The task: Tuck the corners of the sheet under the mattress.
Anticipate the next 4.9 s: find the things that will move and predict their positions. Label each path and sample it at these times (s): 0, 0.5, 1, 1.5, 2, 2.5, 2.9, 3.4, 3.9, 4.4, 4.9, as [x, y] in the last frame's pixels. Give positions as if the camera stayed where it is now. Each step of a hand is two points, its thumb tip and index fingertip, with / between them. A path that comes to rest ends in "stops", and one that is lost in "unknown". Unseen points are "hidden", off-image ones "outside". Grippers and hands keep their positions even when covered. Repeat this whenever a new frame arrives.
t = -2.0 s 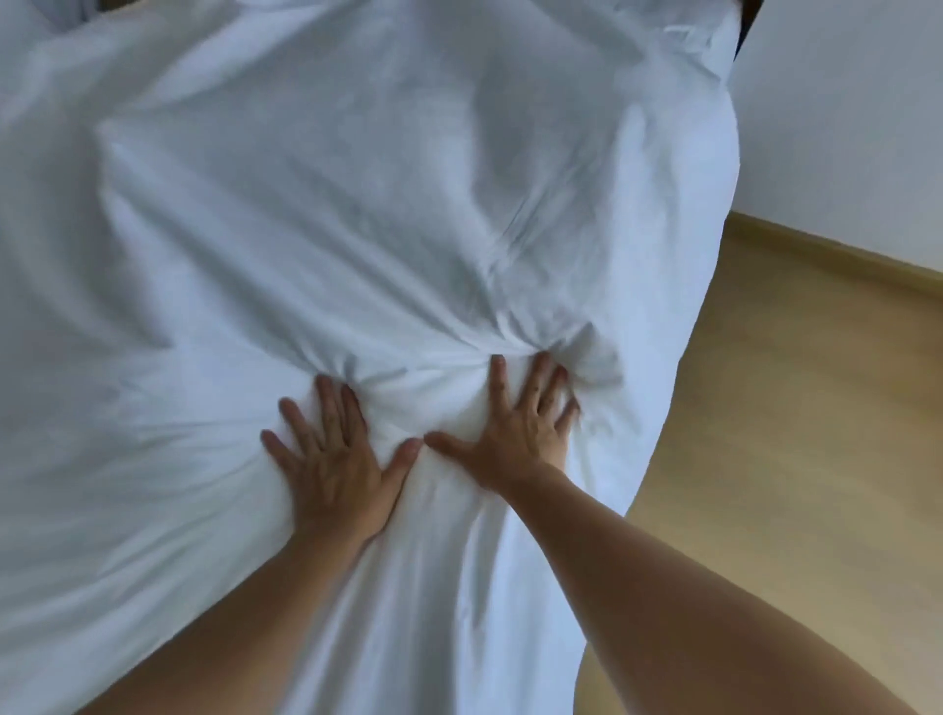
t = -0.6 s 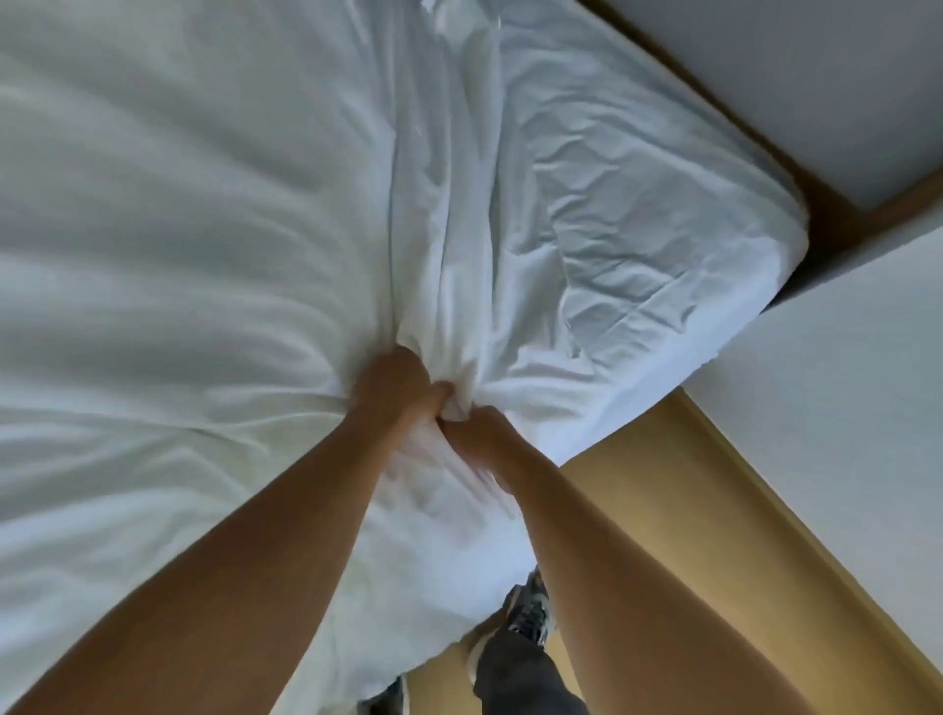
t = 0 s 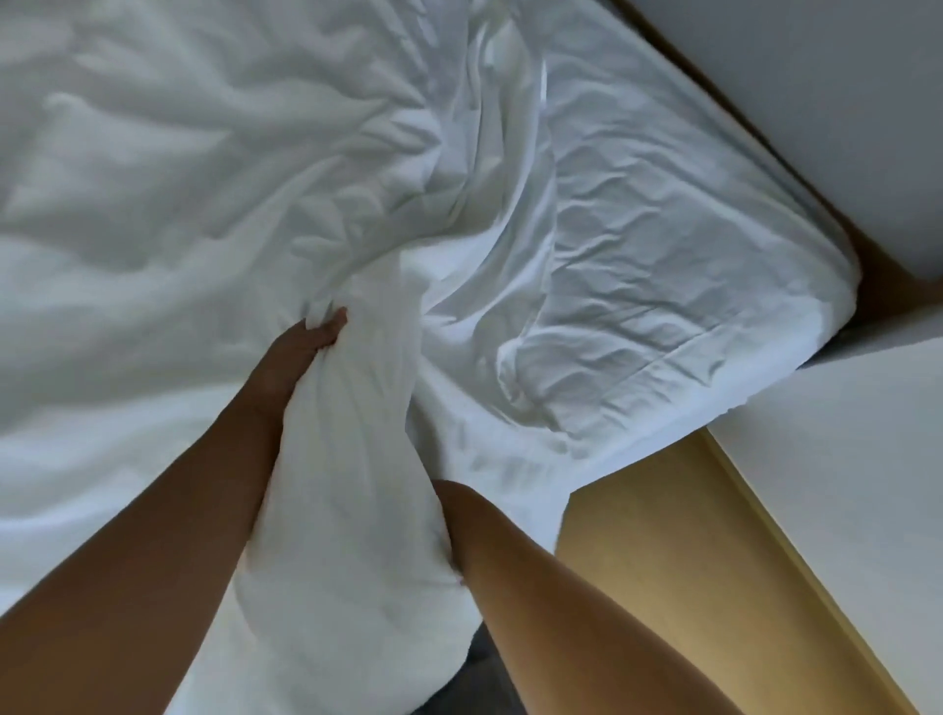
white duvet in its cover: [250, 310] [211, 382] [220, 605] [256, 661] [7, 702] hidden hidden hidden outside outside outside
left hand: [347, 317]/[359, 310] [377, 456]/[308, 446] [425, 615]/[411, 586] [380, 690]/[393, 688] outside outside unknown

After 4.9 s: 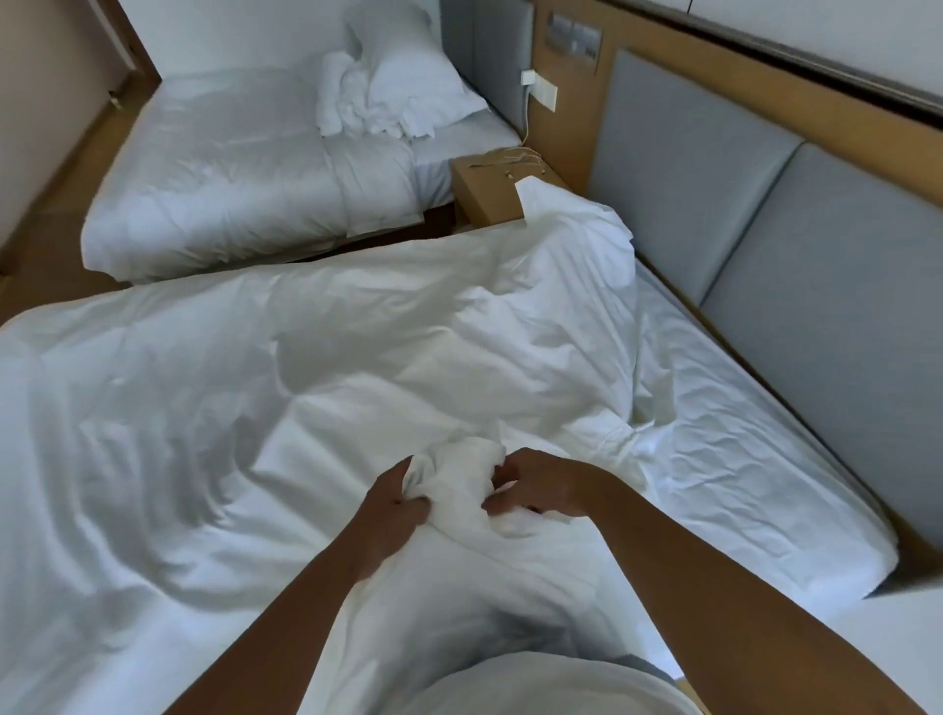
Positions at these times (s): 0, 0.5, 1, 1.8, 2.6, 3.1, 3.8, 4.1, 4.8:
white duvet in its cover: [309, 427] [320, 425] [309, 433] [310, 435] [297, 439] [272, 457] [289, 449] [307, 438] [318, 517]
left hand: [422, 514]/[441, 471] [456, 526]/[444, 530] [489, 557]/[460, 507] [439, 540]/[446, 540] [452, 502]/[443, 489] [453, 517]/[420, 501] [433, 502]/[440, 490] [465, 493]/[449, 502] [487, 613]/[488, 618]
right hand: [484, 512]/[491, 504] [533, 425]/[529, 432] [491, 478]/[495, 523] [526, 475]/[519, 487] [494, 502]/[500, 496] [455, 513]/[477, 529] [467, 554]/[475, 531] [484, 605]/[499, 584] outside

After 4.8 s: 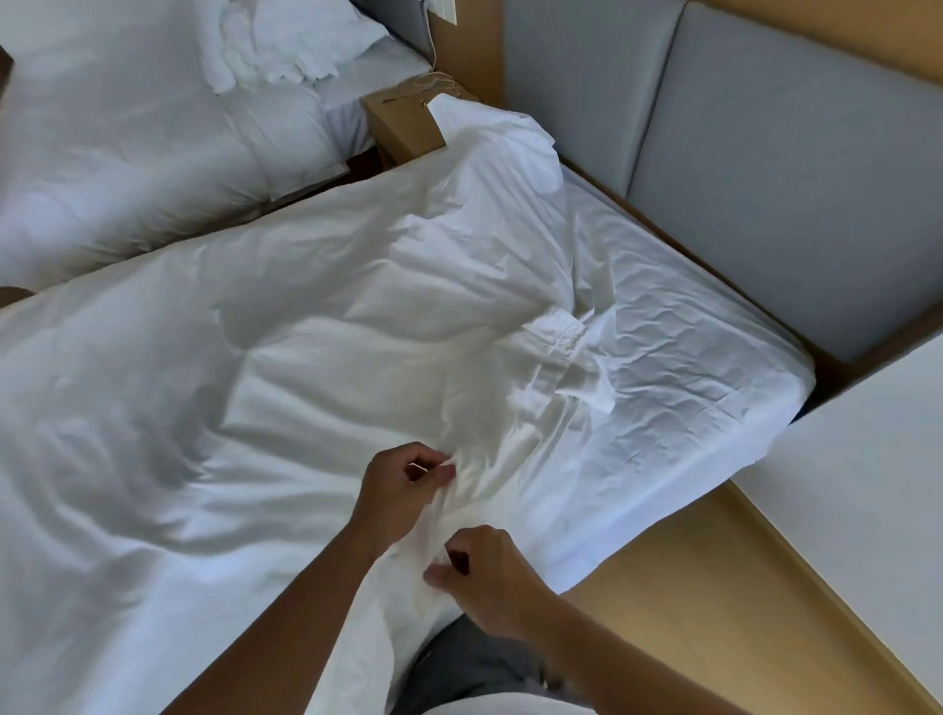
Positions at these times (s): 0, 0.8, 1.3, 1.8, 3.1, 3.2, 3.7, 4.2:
white duvet in its cover: [273, 413] [246, 402] [274, 379] [289, 376] [282, 403] [277, 407] [260, 409] [246, 406]
left hand: [450, 468]/[449, 468] [427, 495]/[417, 488] [381, 597]/[377, 595] [433, 530]/[441, 531] [450, 533]/[443, 536] [447, 534]/[438, 537] [423, 547]/[400, 551] [433, 538]/[442, 519]
right hand: [431, 570]/[464, 586] [448, 574]/[439, 563] [467, 583]/[464, 569] [454, 555]/[446, 552] [485, 576]/[486, 601] [484, 593]/[481, 611] [497, 540]/[502, 533] [463, 521]/[451, 546]

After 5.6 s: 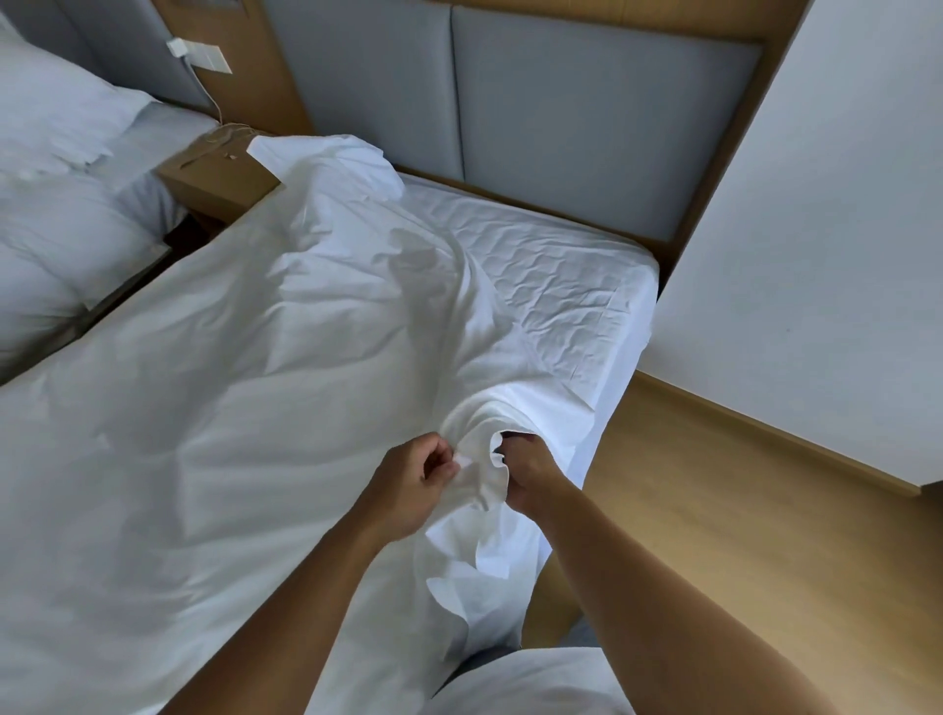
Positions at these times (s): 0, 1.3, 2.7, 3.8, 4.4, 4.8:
white duvet in its cover: [250, 442] [303, 433] [255, 396] [282, 369] [254, 382] [256, 377]
left hand: [454, 464]/[445, 475] [464, 393]/[453, 407] [416, 418]/[426, 411] [467, 412]/[469, 418] [428, 514]/[426, 517] [459, 439]/[468, 437]
right hand: [494, 464]/[474, 446] [554, 528]/[554, 536] [470, 405]/[451, 407] [494, 402]/[496, 411] [477, 402]/[464, 418] [487, 381]/[468, 403]

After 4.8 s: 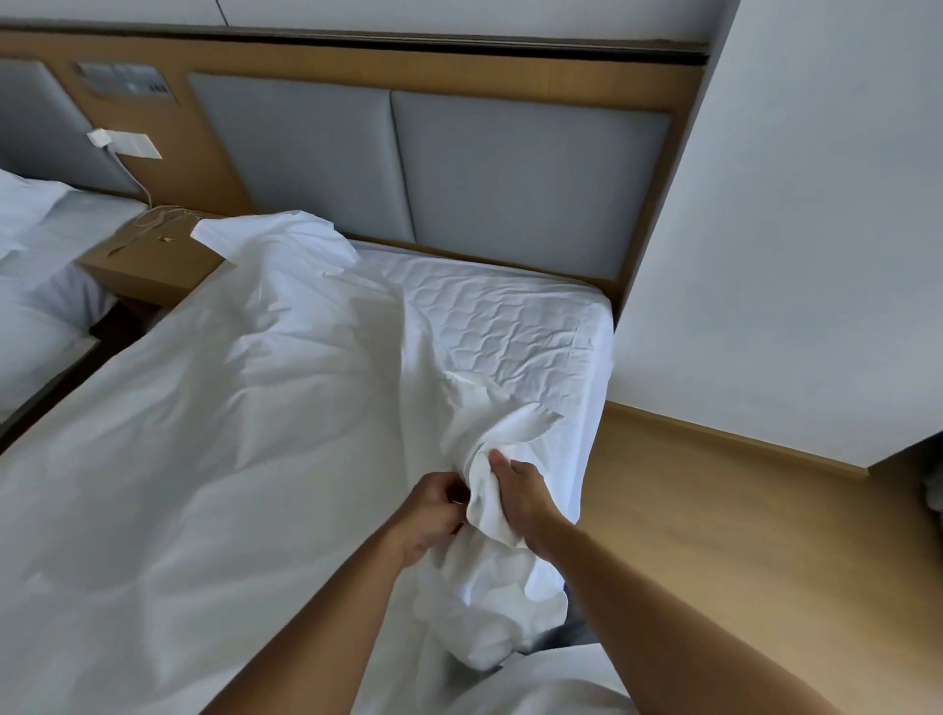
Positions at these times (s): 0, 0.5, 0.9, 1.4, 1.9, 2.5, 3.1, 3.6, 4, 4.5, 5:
white duvet in its cover: [250, 486] [257, 477] [252, 488] [228, 500] [254, 482] [255, 492] [234, 515] [261, 482] [268, 481] [295, 495] [346, 447]
left hand: [477, 514]/[486, 510] [466, 468]/[460, 477] [465, 492]/[476, 497] [473, 592]/[470, 597] [462, 464]/[463, 476] [467, 488]/[472, 498] [452, 525]/[458, 524] [448, 462]/[450, 472] [492, 475]/[484, 488] [482, 495]/[487, 490] [590, 418]/[598, 438]
right hand: [494, 447]/[477, 472] [513, 525]/[501, 530] [492, 509]/[486, 509] [497, 438]/[486, 472] [504, 442]/[496, 470] [474, 484]/[471, 503] [493, 434]/[480, 463] [497, 546]/[514, 536] [506, 440]/[509, 474] [513, 445]/[513, 474] [537, 406]/[560, 431]

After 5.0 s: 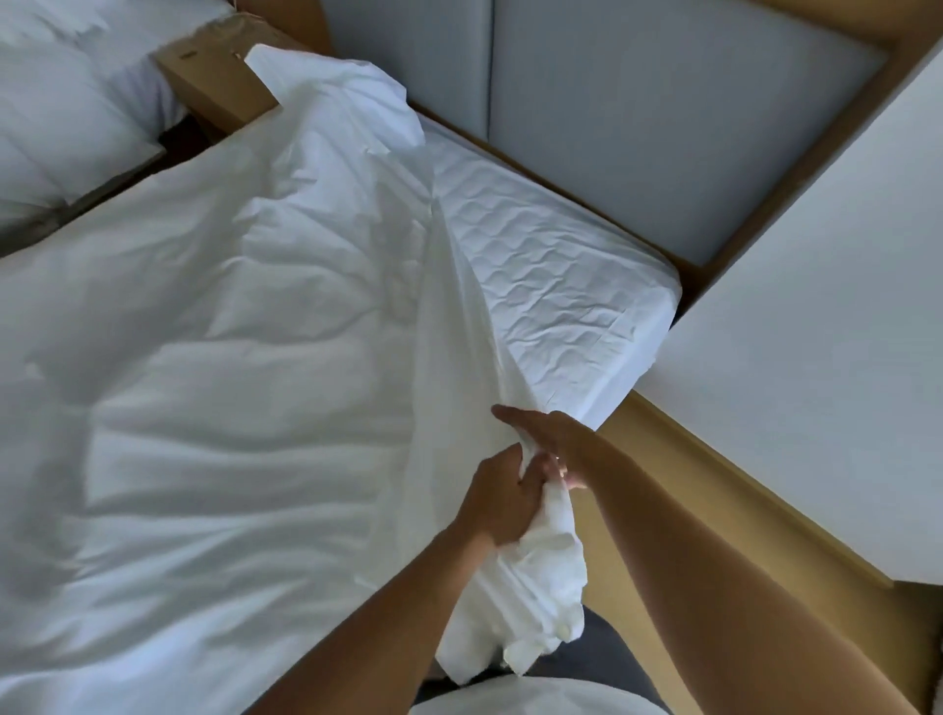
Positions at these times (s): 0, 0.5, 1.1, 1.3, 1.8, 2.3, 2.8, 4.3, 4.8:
white duvet in its cover: [243, 383] [301, 396] [327, 348] [321, 299] [354, 235] [337, 239] [310, 229] [288, 234] hidden
left hand: [541, 451]/[542, 475] [582, 356]/[580, 405] [603, 355]/[598, 369] [507, 208]/[488, 254] [500, 220]/[491, 201] [442, 251]/[381, 267] [414, 236]/[392, 233] [228, 198]/[214, 192] unknown
right hand: [490, 410]/[513, 442] [559, 379]/[573, 390] [512, 311]/[520, 321] [520, 281]/[528, 287] [487, 167]/[481, 218] [421, 150]/[420, 171] [373, 127]/[375, 134] unknown

